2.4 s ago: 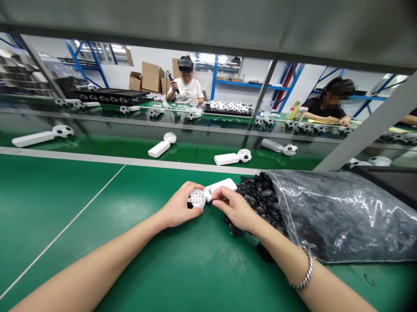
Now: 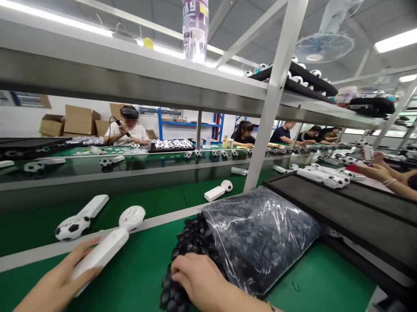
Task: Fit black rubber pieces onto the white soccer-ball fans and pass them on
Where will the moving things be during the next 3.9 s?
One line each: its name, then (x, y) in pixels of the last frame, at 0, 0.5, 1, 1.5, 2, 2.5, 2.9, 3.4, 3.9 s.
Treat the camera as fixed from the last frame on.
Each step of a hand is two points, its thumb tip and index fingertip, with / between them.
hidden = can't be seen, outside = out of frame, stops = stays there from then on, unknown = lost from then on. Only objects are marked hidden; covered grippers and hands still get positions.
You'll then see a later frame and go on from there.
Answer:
white soccer-ball fan: (72, 262) (101, 300) outside outside outside outside (101, 305) (100, 299) (92, 310)
black rubber piece: hidden (145, 280) (127, 305) (129, 300) (128, 301) (132, 300) (121, 302) (118, 294) (112, 305)
right hand: (176, 278)/(174, 277) (147, 285)/(144, 287) (132, 305)/(129, 306) (132, 301)/(135, 270) (133, 301)/(136, 271) (165, 274)/(164, 274) (165, 288)/(165, 287) (170, 269)/(167, 273) (159, 308)/(158, 306)

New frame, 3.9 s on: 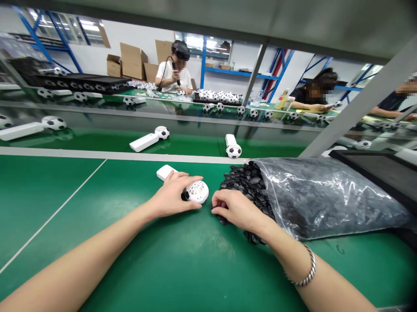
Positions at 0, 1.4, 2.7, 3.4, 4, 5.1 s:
black rubber piece: (214, 209) (202, 200) (191, 199) (191, 199) (188, 201) hidden
left hand: (200, 205)/(203, 179) (203, 205)/(203, 182) (201, 206)/(203, 182) (200, 206)/(203, 183) (197, 210)/(205, 187) (200, 207)/(205, 191)
right hand: (215, 210)/(216, 209) (205, 201)/(207, 195) (219, 204)/(219, 206) (212, 201)/(211, 200) (211, 198)/(206, 201) (201, 200)/(207, 193)

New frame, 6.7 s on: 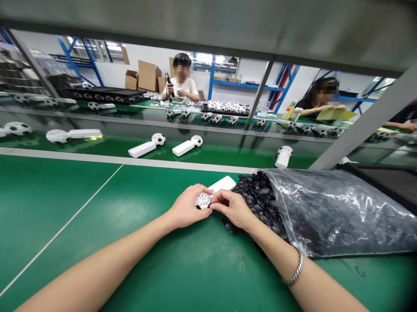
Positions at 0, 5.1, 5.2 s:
white soccer-ball fan: (211, 194) (215, 148) (215, 148)
white soccer-ball fan: (73, 135) (168, 150) (171, 171)
left hand: (210, 209)/(212, 197) (170, 175)/(169, 163) (171, 198)/(177, 177)
right hand: (211, 206)/(213, 205) (236, 218)/(228, 218) (237, 217)/(230, 220)

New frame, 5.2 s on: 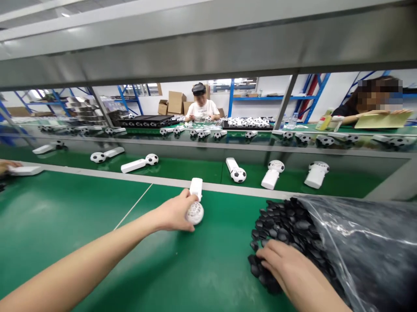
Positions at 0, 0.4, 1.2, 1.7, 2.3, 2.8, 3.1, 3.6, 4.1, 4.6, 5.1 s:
white soccer-ball fan: (195, 203) (221, 234) (224, 235) (225, 235) (219, 233) (219, 227) (221, 228) (222, 229) (221, 228) (221, 225) (225, 226)
black rubber piece: hidden hidden (239, 245) (234, 247) (225, 242) (220, 236) (221, 237) (221, 240) (220, 238) hidden hidden
black rubber piece: hidden hidden hidden hidden hidden hidden (247, 241) (236, 245) (235, 243) (226, 246) (221, 247)
left hand: (193, 224)/(200, 200) (234, 271)/(228, 227) (238, 252)/(232, 220) (235, 250)/(232, 221) (220, 241)/(229, 216) (211, 226)/(235, 218) (214, 233)/(235, 218) (239, 252)/(234, 221) (237, 246)/(232, 223) (233, 255)/(237, 223) (227, 256)/(241, 232)
right hand: (268, 257)/(259, 260) (269, 249)/(254, 238) (245, 247)/(242, 246) (241, 249)/(244, 243) (258, 245)/(258, 244) (256, 246)/(251, 245) (251, 245)/(244, 240) (239, 245)/(237, 230) (237, 242)/(232, 224) (259, 245)/(258, 241) (262, 244)/(252, 241)

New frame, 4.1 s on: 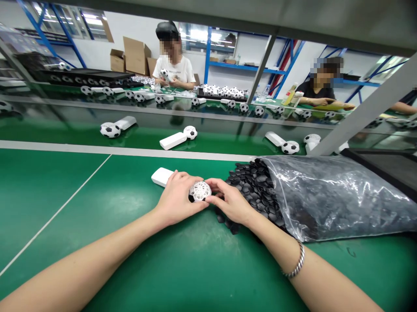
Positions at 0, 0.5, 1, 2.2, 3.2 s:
black rubber piece: (205, 199) (197, 204) (193, 205) hidden hidden
left hand: (207, 202)/(203, 184) (203, 209)/(208, 183) (198, 211)/(211, 189) (200, 207)/(207, 193) (195, 209)/(205, 185)
right hand: (207, 198)/(203, 185) (227, 198)/(226, 196) (229, 197)/(221, 197) (203, 206)/(208, 204) (225, 182)/(220, 181)

